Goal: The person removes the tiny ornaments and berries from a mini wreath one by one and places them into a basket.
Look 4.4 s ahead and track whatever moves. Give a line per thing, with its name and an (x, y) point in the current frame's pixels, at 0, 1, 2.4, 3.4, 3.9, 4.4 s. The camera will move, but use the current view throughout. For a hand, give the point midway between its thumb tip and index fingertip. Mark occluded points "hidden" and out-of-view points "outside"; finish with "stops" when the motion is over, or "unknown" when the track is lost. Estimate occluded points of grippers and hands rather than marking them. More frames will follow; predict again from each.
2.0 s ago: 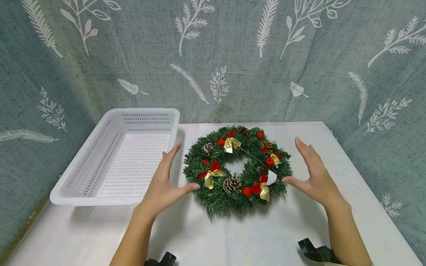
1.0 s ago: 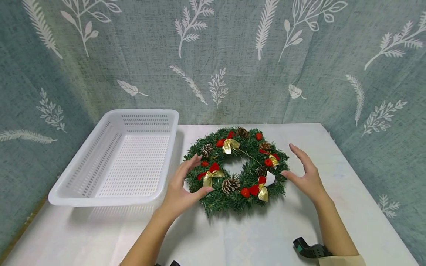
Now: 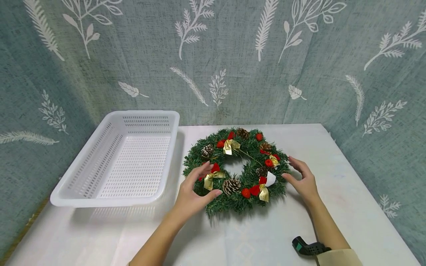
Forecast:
white-tipped brown pine cone: (232, 186) (232, 186) (231, 186) (227, 183) (226, 180) (224, 179)
left hand: (210, 176) (222, 181) (227, 186) (224, 184) (222, 180) (219, 179)

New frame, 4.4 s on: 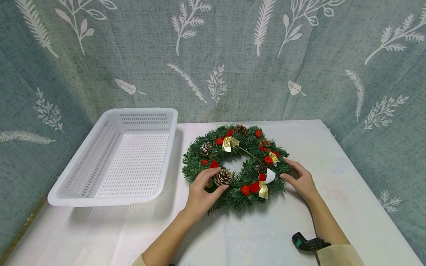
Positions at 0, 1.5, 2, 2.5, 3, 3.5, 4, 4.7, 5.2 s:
white-tipped brown pine cone: (223, 177) (215, 171) (215, 170) (212, 169) (202, 165) (185, 159) (171, 154) (155, 149) (124, 147)
left hand: (218, 177) (210, 170) (210, 170) (207, 169) (197, 164) (181, 159) (166, 155) (149, 148) (119, 146)

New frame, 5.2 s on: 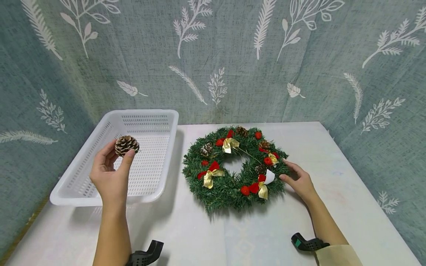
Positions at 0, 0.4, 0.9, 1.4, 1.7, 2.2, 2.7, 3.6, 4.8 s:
white-tipped brown pine cone: (126, 146) (121, 147) (125, 148) (127, 150) (143, 188) stops
left hand: (121, 145) (114, 145) (119, 147) (119, 147) (120, 147) (126, 146) (138, 147) (173, 154) (220, 173)

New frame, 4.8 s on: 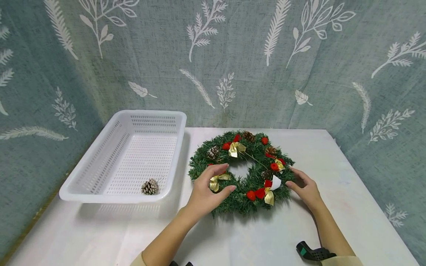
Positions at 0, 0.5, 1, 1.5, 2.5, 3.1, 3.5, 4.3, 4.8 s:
red berry ornament: (251, 196) (251, 196) (251, 196) (251, 196) (250, 196) (248, 195) (246, 191) (236, 180) (232, 177)
left hand: (226, 176) (240, 183) (248, 191) (248, 192) (248, 196) (246, 194) (242, 190) (233, 180) (230, 177)

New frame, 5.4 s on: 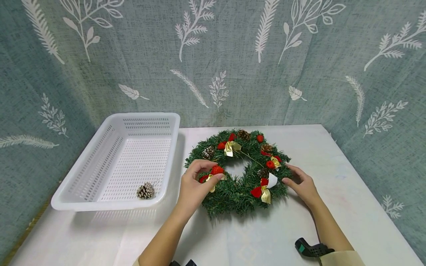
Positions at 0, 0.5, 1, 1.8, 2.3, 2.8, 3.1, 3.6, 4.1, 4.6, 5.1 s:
red berry ornament: (218, 171) (205, 164) (195, 159) (171, 152) (158, 150) (148, 149) (145, 149) (146, 149) (147, 150) (146, 185) (146, 185)
left hand: (214, 170) (201, 164) (191, 160) (168, 153) (154, 148) (145, 146) (143, 147) (143, 147) (144, 148) (141, 146) (140, 145)

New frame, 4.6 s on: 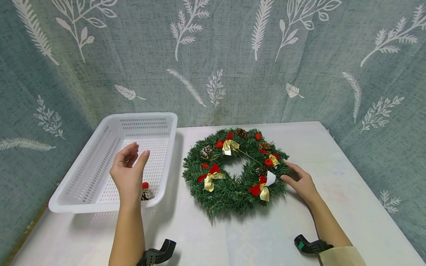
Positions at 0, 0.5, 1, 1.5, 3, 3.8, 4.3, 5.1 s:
left hand: (138, 146) (138, 146) (139, 145) (145, 145) (176, 151) (197, 158) (202, 162) (201, 163)

